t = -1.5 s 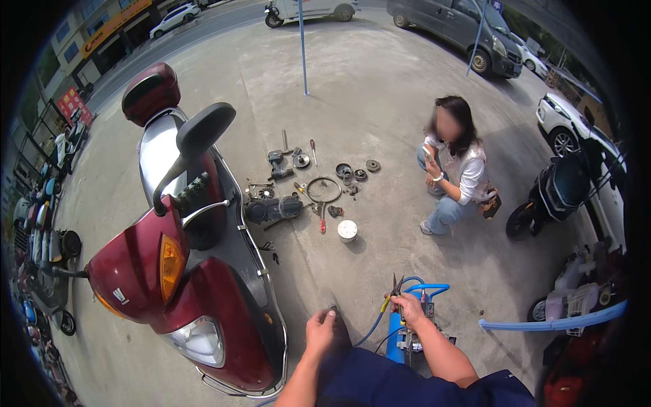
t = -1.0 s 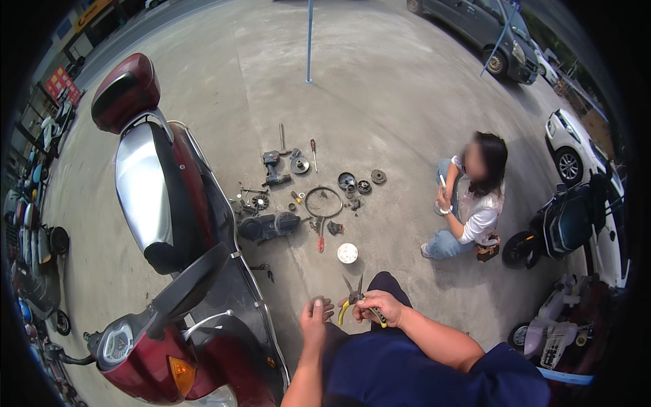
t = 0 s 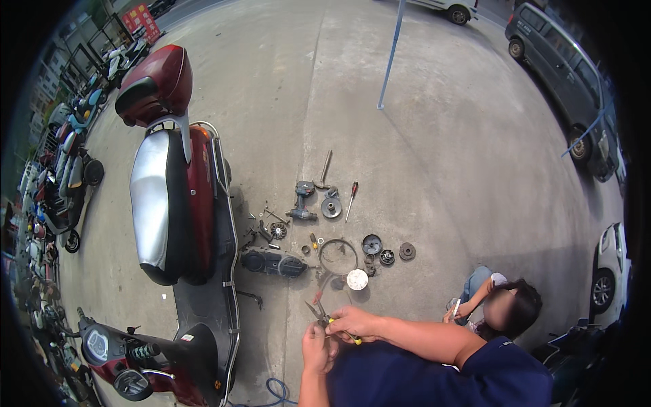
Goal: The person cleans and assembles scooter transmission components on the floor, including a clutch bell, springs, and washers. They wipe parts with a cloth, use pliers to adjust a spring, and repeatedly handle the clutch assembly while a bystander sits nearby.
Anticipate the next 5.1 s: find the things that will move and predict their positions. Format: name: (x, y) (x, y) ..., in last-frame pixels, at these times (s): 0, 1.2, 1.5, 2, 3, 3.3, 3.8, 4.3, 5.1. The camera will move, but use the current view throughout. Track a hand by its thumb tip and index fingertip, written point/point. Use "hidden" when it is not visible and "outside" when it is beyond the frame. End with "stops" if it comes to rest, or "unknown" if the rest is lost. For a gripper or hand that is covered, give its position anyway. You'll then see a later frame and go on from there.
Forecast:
yellow-handled needle-nose pliers: (329, 323) (403, 108) (374, 99) (339, 133) (319, 202) (319, 206) (330, 214) (339, 206) (343, 207)
steel pulley half with wide slotted sleeve: (332, 208) (332, 208) (332, 208) (332, 208) (330, 208) (334, 211) (341, 217) (343, 228) (346, 224)
steel pulley half with narrow threaded shaft: (332, 209) (332, 209) (332, 209) (332, 209) (330, 208) (335, 212) (341, 217) (340, 228) (343, 224)
left hand: (316, 322)/(329, 323) (364, 141)/(359, 146) (340, 144)/(340, 149) (354, 184)/(356, 187) (327, 211)/(332, 222) (332, 220)/(333, 221) (340, 230)/(339, 233) (344, 239)/(340, 242) (345, 238)/(341, 238)
right hand: (326, 328)/(330, 332) (403, 109)/(401, 115) (374, 100)/(373, 106) (343, 136)/(345, 138) (325, 203)/(324, 202) (326, 206)/(325, 206) (338, 210)/(334, 211) (343, 192)/(338, 196) (345, 194)/(342, 198)

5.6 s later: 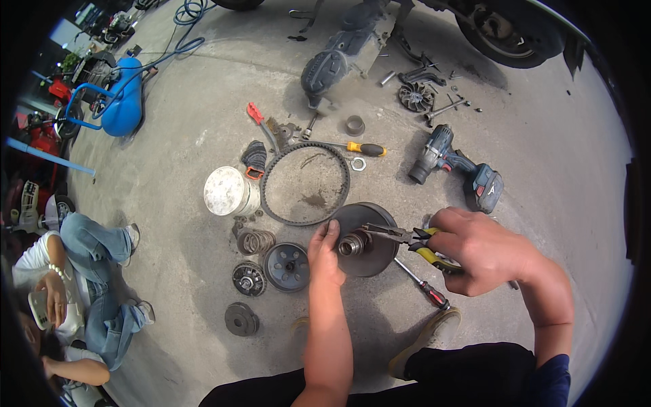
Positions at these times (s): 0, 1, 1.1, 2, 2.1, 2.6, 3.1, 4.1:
yellow-handled needle-nose pliers: (413, 239) (282, 195) (294, 190) (375, 262) (373, 261) (367, 262) stops
steel pulley half with wide slotted sleeve: (360, 241) (354, 269) (351, 265) (332, 233) stops
steel pulley half with narrow threaded shaft: (360, 239) (357, 270) (351, 266) (328, 230) stops
small metal guide pin: (365, 227) (236, 201) stops
left hand: (334, 221)/(342, 221) (325, 262)/(330, 271) (319, 258)/(326, 266) (301, 247)/(306, 242) (303, 247)/(308, 242) stops
right hand: (451, 273)/(442, 251) (307, 222)/(295, 197) (324, 220)/(312, 193) (399, 296)/(388, 266) (393, 295)/(383, 264) (382, 293)/(376, 268) (379, 290)/(373, 267) (373, 295)/(371, 272)

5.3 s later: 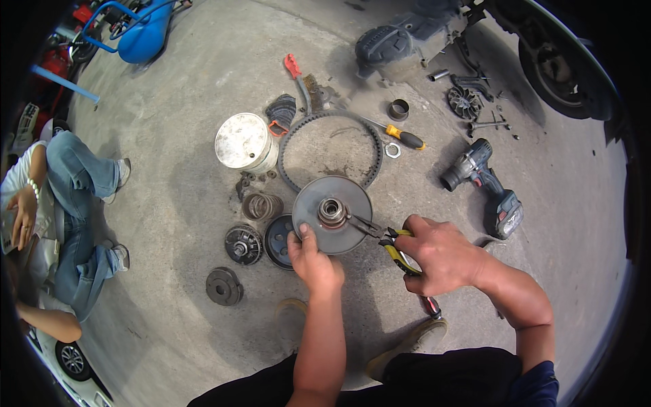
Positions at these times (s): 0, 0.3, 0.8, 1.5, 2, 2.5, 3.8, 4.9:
yellow-handled needle-nose pliers: (387, 237) (385, 237) (389, 221) (298, 157) (392, 243) (396, 263) (394, 261) (327, 147)
steel pulley half with wide slotted sleeve: (332, 214) (334, 214) (330, 220) (317, 252) (327, 235) (355, 243) (355, 250) (358, 261)
steel pulley half with narrow threaded shaft: (331, 211) (335, 211) (330, 217) (323, 250) (308, 229) (344, 236) (343, 245) (361, 262)
small metal guide pin: (348, 216) (349, 218) (345, 199) (256, 145) hidden hidden hidden (254, 145)
small metal guide pin: hidden hidden hidden hidden hidden hidden (374, 245) (256, 141)
left hand: (300, 224)/(305, 221) (300, 224)/(307, 224) (299, 229)/(304, 229) (290, 255)/(295, 262) (317, 240)/(306, 244) (354, 250)/(342, 253) (349, 267)/(343, 263) (333, 262)/(328, 267)
right hand: (416, 278)/(407, 251) (416, 275)/(406, 250) (416, 260)/(405, 231) (324, 191)/(313, 161) (426, 281)/(410, 253) (413, 297)/(409, 274) (411, 293)/(415, 275) (342, 193)/(343, 160)

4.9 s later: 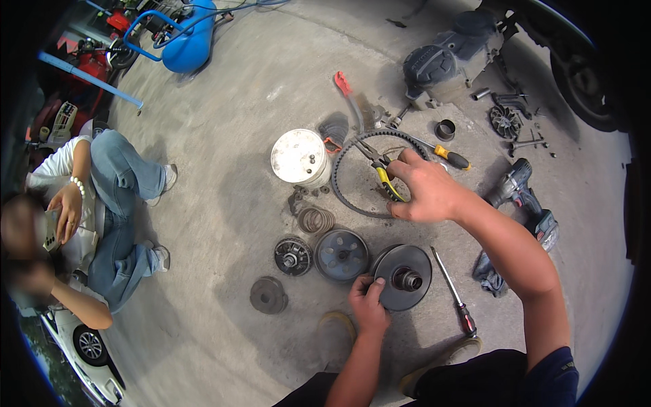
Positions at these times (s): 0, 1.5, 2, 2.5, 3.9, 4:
yellow-handled needle-nose pliers: (380, 166) (451, 217) (459, 219) hidden (453, 216) (453, 216)
steel pulley half with wide slotted sleeve: (404, 278) (454, 277) (456, 282) (457, 258) (482, 228) (483, 229)
steel pulley half with narrow threaded shaft: (407, 279) (442, 273) (432, 268) (410, 247) (401, 280) (400, 280)
left hand: (380, 278)/(375, 282) (403, 269)/(453, 240) (397, 268)/(445, 243) (385, 255)/(426, 218) (391, 255)/(397, 260) (390, 255)/(395, 260)
right hand: (395, 211)/(395, 180) (468, 236)/(471, 241) (473, 249)/(477, 249) (492, 222)/(470, 226) (520, 204)/(500, 211) (521, 205)/(500, 210)

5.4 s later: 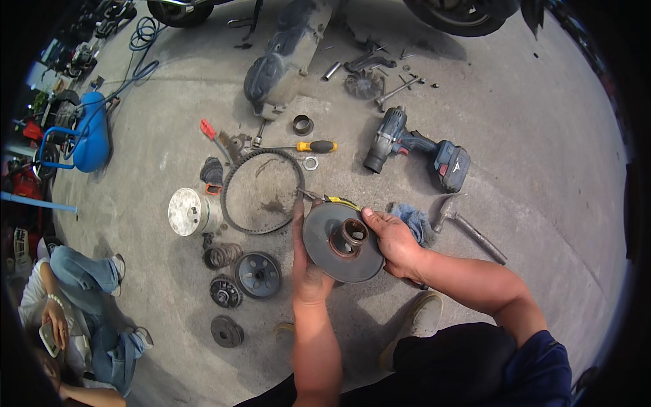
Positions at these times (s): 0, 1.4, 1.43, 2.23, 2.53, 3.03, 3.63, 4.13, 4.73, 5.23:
steel pulley half with wide slotted sleeve: (344, 241) (324, 240) (324, 240) (348, 245) (351, 247) (360, 244) (355, 241) (360, 242) (366, 237) (364, 236)
dirty blue rag: (412, 222) (413, 197) (416, 199) (370, 240) (370, 237) (376, 240) (393, 229) (376, 237) (389, 232) (390, 234)
left hand: (309, 271)/(302, 204) (271, 248)/(310, 199) (272, 247)/(311, 199) (311, 224)/(361, 217) (320, 222)/(361, 217) (360, 247)/(361, 207) (334, 229)/(353, 208) (347, 242)/(359, 202) (380, 288)/(355, 197) (359, 279)/(357, 193)
right hand: (365, 210)/(350, 222) (429, 197)/(432, 188) (428, 198)/(430, 189) (387, 243)/(375, 230) (391, 261)/(367, 245) (390, 261)/(376, 255) (402, 231)/(394, 220) (380, 264)/(381, 238) (397, 239)/(384, 232) (387, 244)/(390, 237)

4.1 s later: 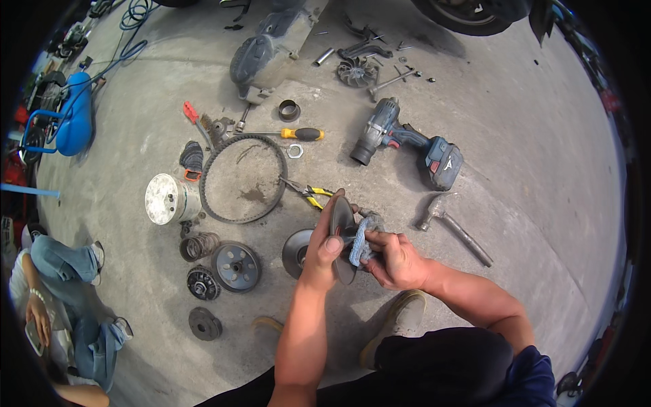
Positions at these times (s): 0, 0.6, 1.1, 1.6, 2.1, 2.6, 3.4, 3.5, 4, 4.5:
steel pulley half with wide slotted sleeve: (344, 239) (351, 236) (349, 234) (340, 238) (339, 235) (349, 236) (332, 234) (333, 231) (343, 236) (349, 240)
dirty blue rag: (363, 239) (373, 240) (368, 243) (357, 244) (364, 239) (374, 233) (385, 210) (385, 217) (366, 231) (368, 236)
left hand: (330, 239)/(344, 195) (365, 291)/(341, 191) (342, 282)/(343, 187) (326, 249)/(341, 197) (331, 251)/(341, 192) (326, 239)/(355, 196) (314, 227)/(338, 197) (315, 221)/(332, 196) (336, 233)/(341, 194) (344, 255)/(356, 199)
right hand: (364, 262)/(366, 236) (384, 239)/(370, 230) (373, 243)/(376, 235) (363, 265)/(370, 241) (360, 272)/(350, 256) (365, 258)/(357, 255) (410, 213)/(399, 220) (410, 215)/(393, 224) (388, 226)/(370, 245) (379, 237)/(382, 254)

